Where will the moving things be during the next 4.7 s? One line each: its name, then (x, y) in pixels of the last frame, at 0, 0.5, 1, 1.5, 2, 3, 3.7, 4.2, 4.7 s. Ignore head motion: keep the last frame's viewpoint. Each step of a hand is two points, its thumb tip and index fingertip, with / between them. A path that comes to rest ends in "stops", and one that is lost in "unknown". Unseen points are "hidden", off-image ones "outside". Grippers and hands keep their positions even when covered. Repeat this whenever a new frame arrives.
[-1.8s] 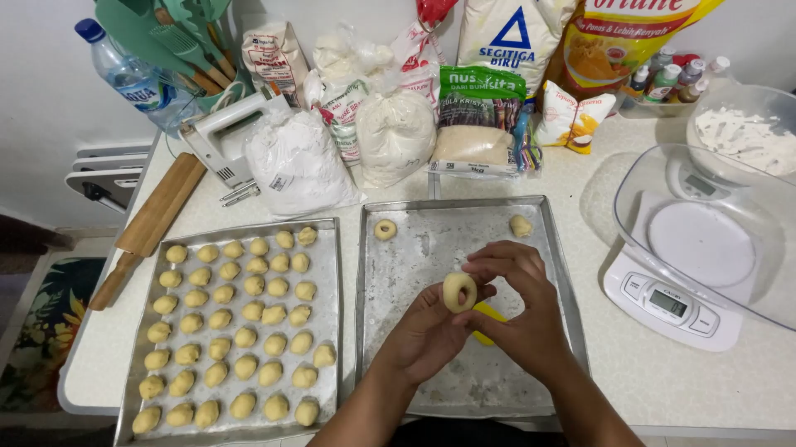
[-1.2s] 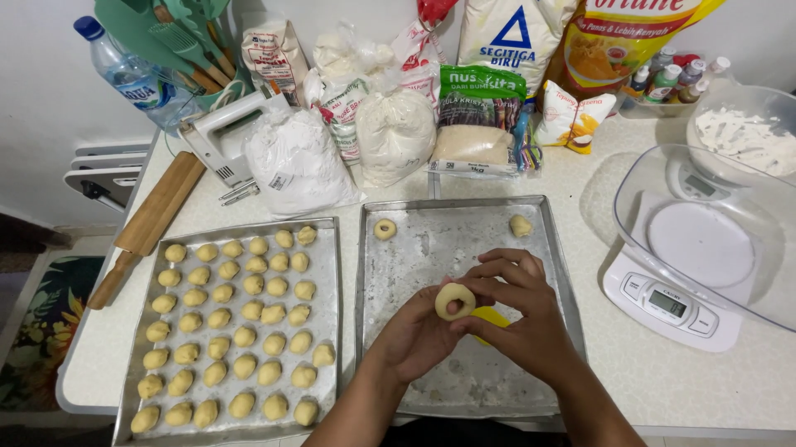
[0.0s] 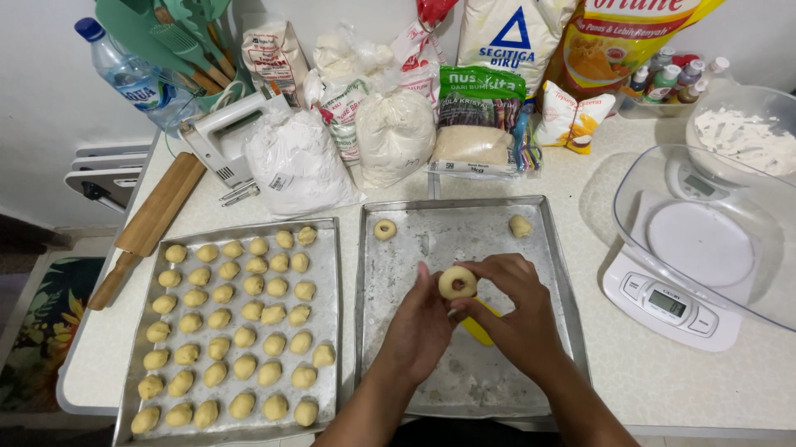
left hand: (418, 264)/(464, 277) (453, 280)/(465, 276) (461, 288)/(458, 281) (462, 292)/(458, 287) (461, 297)/(467, 298) (439, 281)/(470, 269) (450, 282)/(466, 288) (434, 277)/(456, 270) (429, 276)/(447, 287)
right hand: (452, 302)/(458, 268) (465, 285)/(457, 262) (466, 281)/(458, 273) (461, 291)/(448, 290) (467, 309)/(438, 290) (472, 280)/(446, 291) (463, 288)/(461, 268) (460, 285)/(447, 260) (454, 285)/(444, 266)

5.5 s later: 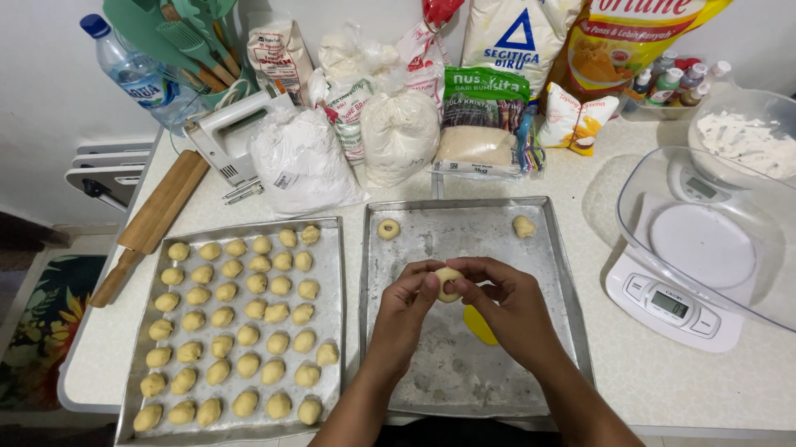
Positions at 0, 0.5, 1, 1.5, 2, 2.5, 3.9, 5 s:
small pale yellow dough ring: (448, 284) (424, 230) (414, 226) stops
small pale yellow dough piece: (524, 226) (524, 226) (524, 226) (518, 221) (494, 252) (464, 280) (476, 274) (465, 274)
left hand: (435, 275)/(458, 279) (404, 291)/(415, 286) (406, 313)/(415, 308) (410, 307)/(420, 303) (450, 279)/(461, 268) (461, 275)/(466, 278) (474, 282)/(472, 263) (456, 276)/(455, 270)
right hand: (454, 283)/(446, 264) (429, 221)/(428, 215) (424, 211)/(420, 207) (516, 234)/(520, 222) (495, 265)/(489, 245) (471, 293)/(467, 269) (466, 285)/(466, 272) (469, 288)/(461, 261)

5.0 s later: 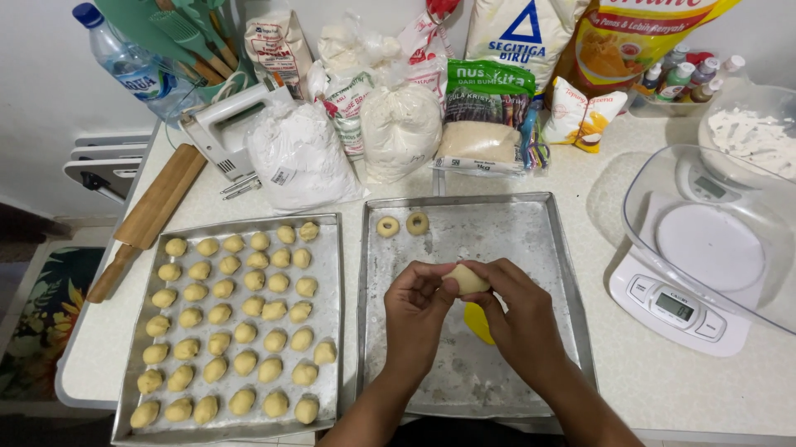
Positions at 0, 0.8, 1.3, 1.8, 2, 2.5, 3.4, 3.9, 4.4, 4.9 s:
small pale yellow dough piece: (465, 279) (462, 281) (476, 281) (458, 279) (463, 283) (476, 268) (467, 276) (464, 285) (457, 274) (458, 271)
left hand: (456, 279)/(455, 272) (445, 277)/(453, 271) (474, 295)/(498, 276) (457, 286)/(483, 281) (452, 287)/(463, 295) (462, 277)/(462, 254) (460, 281)/(460, 265) (454, 276)/(458, 267) (449, 269)/(456, 275) (444, 272)/(451, 270)
right hand: (470, 290)/(462, 263) (467, 297)/(463, 268) (474, 289)/(483, 275) (466, 304)/(470, 286) (467, 299)/(463, 264) (483, 277)/(487, 255) (476, 278)/(466, 263) (471, 266)/(460, 269) (455, 289)/(458, 258) (462, 283)/(469, 239)

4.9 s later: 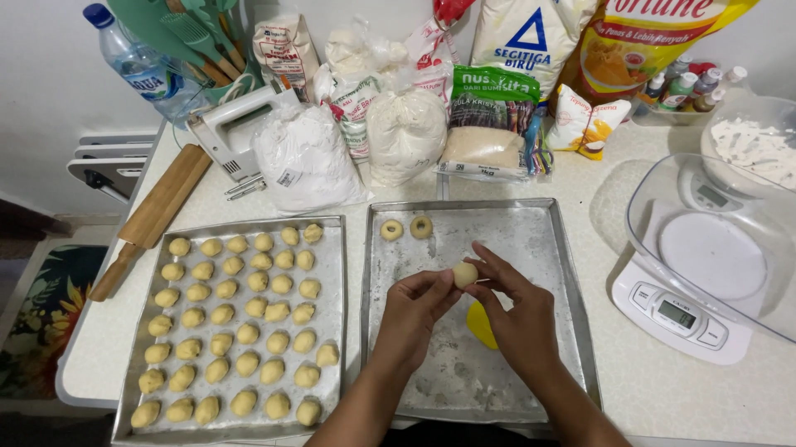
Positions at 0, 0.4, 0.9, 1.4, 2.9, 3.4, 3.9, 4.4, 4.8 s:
small pale yellow dough piece: (464, 274) (461, 275) (458, 280) (459, 278) (453, 257) (461, 265) (455, 267) (448, 269) (451, 263)
left hand: (449, 275)/(456, 274) (450, 281)/(455, 268) (454, 284)/(454, 267) (445, 269)/(451, 270) (457, 258)/(447, 243) (473, 265)/(466, 260) (456, 266)/(463, 263) (446, 267)/(468, 268) (452, 264)/(464, 266)
right hand: (468, 286)/(476, 243) (462, 291)/(464, 258) (458, 294)/(461, 261) (465, 287)/(455, 263) (462, 272)/(458, 230) (462, 278)/(460, 233) (455, 288)/(463, 232) (469, 285)/(478, 230) (484, 265)/(485, 239)

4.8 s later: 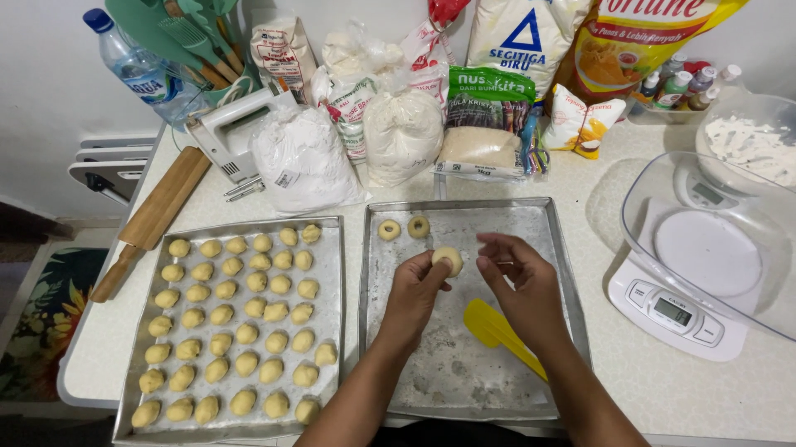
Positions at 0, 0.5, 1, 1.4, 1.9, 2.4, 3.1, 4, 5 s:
small pale yellow dough piece: (446, 261) (457, 265) (463, 264) (469, 265) (465, 270) stops
left hand: (448, 262)/(460, 264) (464, 265)/(469, 268) (470, 266)/(460, 268) (466, 269)/(479, 272) (470, 283)/(480, 283) (441, 263)/(468, 271) (454, 256)/(476, 268) (460, 266)/(476, 281) (444, 249)/(470, 270)
right hand: (479, 262)/(480, 237) (463, 265)/(463, 247) (460, 262)/(455, 261) (469, 261)/(459, 276) (468, 263)/(456, 265) (464, 271)/(458, 252) (473, 256)/(457, 245) (472, 270)/(455, 278) (500, 237)/(461, 264)

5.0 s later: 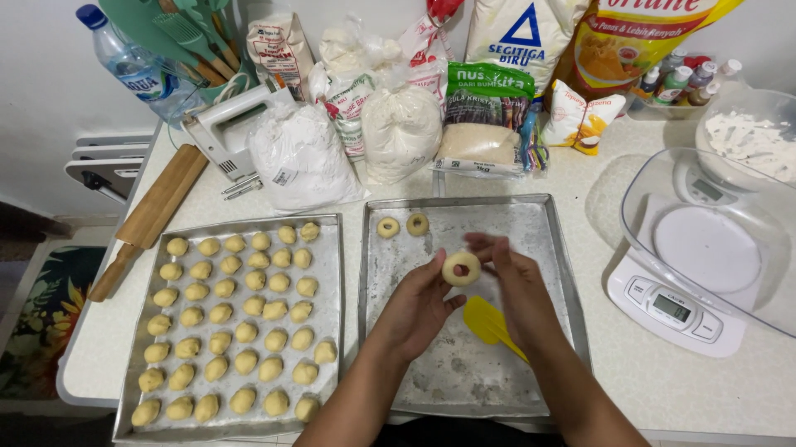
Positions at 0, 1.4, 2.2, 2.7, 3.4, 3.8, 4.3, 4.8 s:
left hand: (443, 246)/(469, 267) (449, 255)/(471, 281) (455, 258)/(476, 271) (459, 266)/(465, 258) (463, 261)/(460, 253) (462, 265)/(465, 270) (449, 258)/(472, 271) (460, 268)/(469, 281)
right hand: (500, 234)/(461, 261) (453, 290)/(456, 247) (462, 282)/(455, 245) (463, 277)/(467, 252) (468, 257)/(458, 234) (470, 260)/(460, 252) (471, 264)/(461, 240) (467, 266)/(460, 272)

